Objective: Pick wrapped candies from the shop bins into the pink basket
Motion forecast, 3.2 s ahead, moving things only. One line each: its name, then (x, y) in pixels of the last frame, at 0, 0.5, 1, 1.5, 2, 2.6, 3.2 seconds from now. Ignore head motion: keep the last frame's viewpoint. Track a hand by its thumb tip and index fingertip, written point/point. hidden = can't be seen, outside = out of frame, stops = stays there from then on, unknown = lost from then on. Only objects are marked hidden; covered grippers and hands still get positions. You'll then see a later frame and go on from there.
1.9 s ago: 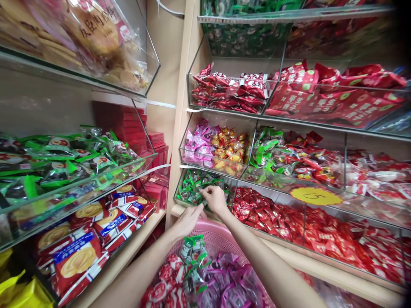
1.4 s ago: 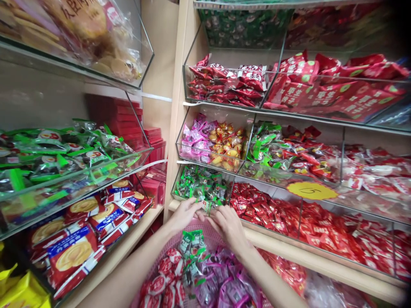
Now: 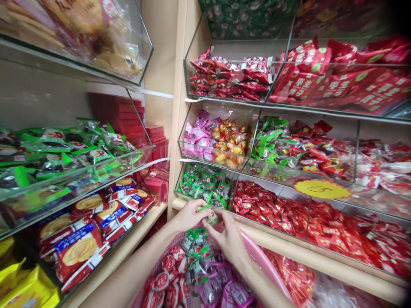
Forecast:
green-edged wrapped candy: (211, 215) (204, 203) (69, 124) hidden hidden hidden hidden
left hand: (212, 209)/(210, 212) (205, 199)/(207, 206) (202, 200)/(206, 214) (204, 198)/(208, 214) (205, 197)/(208, 213) (209, 204)/(207, 210) (210, 208)/(207, 211)
right hand: (207, 221)/(210, 210) (203, 212)/(201, 200) (69, 134)/(98, 126) (203, 190)/(202, 192) (204, 192)/(203, 186) (217, 210)/(210, 217) (218, 212)/(218, 218)

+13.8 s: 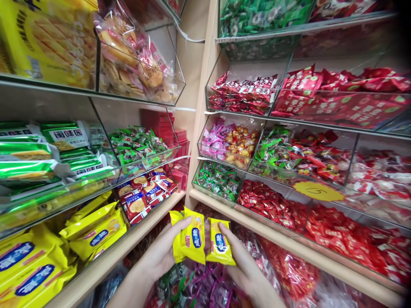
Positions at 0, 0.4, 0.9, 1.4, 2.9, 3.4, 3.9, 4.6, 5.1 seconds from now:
bunch of small yellow snack packets: (198, 239) (197, 236) (207, 234) (207, 228) (214, 220) (202, 232) (125, 244) (109, 232) (108, 238)
left hand: (192, 221)/(200, 220) (194, 219)/(195, 210) (218, 219)/(216, 209) (207, 204)/(209, 200) (215, 215)/(201, 206) (203, 244)/(198, 215) (128, 263)/(125, 218) (98, 242)/(111, 211) (107, 249)/(111, 219)
right hand: (219, 225)/(208, 226) (217, 228)/(211, 226) (216, 233)/(216, 220) (220, 233)/(219, 222) (228, 217)/(221, 212) (204, 224)/(206, 213) (128, 254)/(147, 217) (122, 250)/(130, 217) (117, 253)/(131, 215)

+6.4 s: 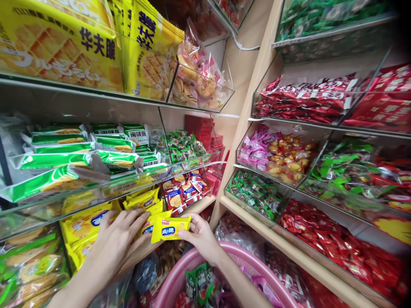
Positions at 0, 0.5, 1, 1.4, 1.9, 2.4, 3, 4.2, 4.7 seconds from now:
small yellow snack packet: (170, 228) (157, 202) (140, 201) (133, 204) (134, 201) (139, 203) stops
left hand: (149, 231)/(150, 214) (144, 230)/(143, 219) (140, 239)/(152, 220) (138, 240)/(157, 220) (142, 238)/(155, 219) (153, 239)/(153, 209) (145, 241)/(150, 213) (138, 243)/(151, 227) (150, 244)/(154, 217)
right hand: (180, 235)/(182, 220) (167, 206)/(171, 193) (148, 207)/(150, 192) (157, 211)/(153, 192) (147, 221)/(148, 197) (160, 234)/(153, 220) (162, 234)/(156, 221) (153, 233)/(149, 217) (164, 235)/(160, 220)

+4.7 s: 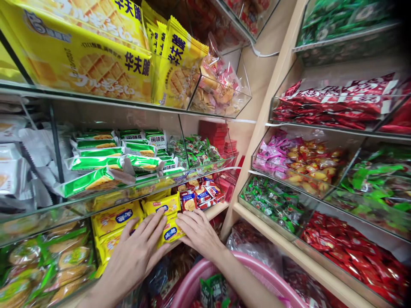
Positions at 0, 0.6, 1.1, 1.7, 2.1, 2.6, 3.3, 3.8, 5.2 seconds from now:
pink plastic basket: (232, 286) (232, 286) (232, 286) (232, 286) (232, 286) (232, 286) (232, 286) (261, 287) (291, 272)
small yellow snack packet: (162, 206) (162, 206) (162, 206) (162, 206) (186, 213) (170, 146) (173, 150) (173, 150) hidden
left hand: (168, 245)/(171, 218) (166, 223)/(168, 197) (165, 237)/(173, 210) (162, 252)/(170, 225) (157, 274)/(173, 254) (165, 272)/(179, 259) (203, 263)/(218, 251) (269, 204)/(271, 202) (290, 230)/(285, 208)
right hand: (179, 237)/(176, 222) (172, 231)/(168, 215) (174, 235)/(168, 222) (174, 233)/(169, 219) (196, 224)/(193, 204) (178, 152)/(175, 144) (265, 214)/(258, 195) outside/(304, 306) (300, 232)/(300, 217)

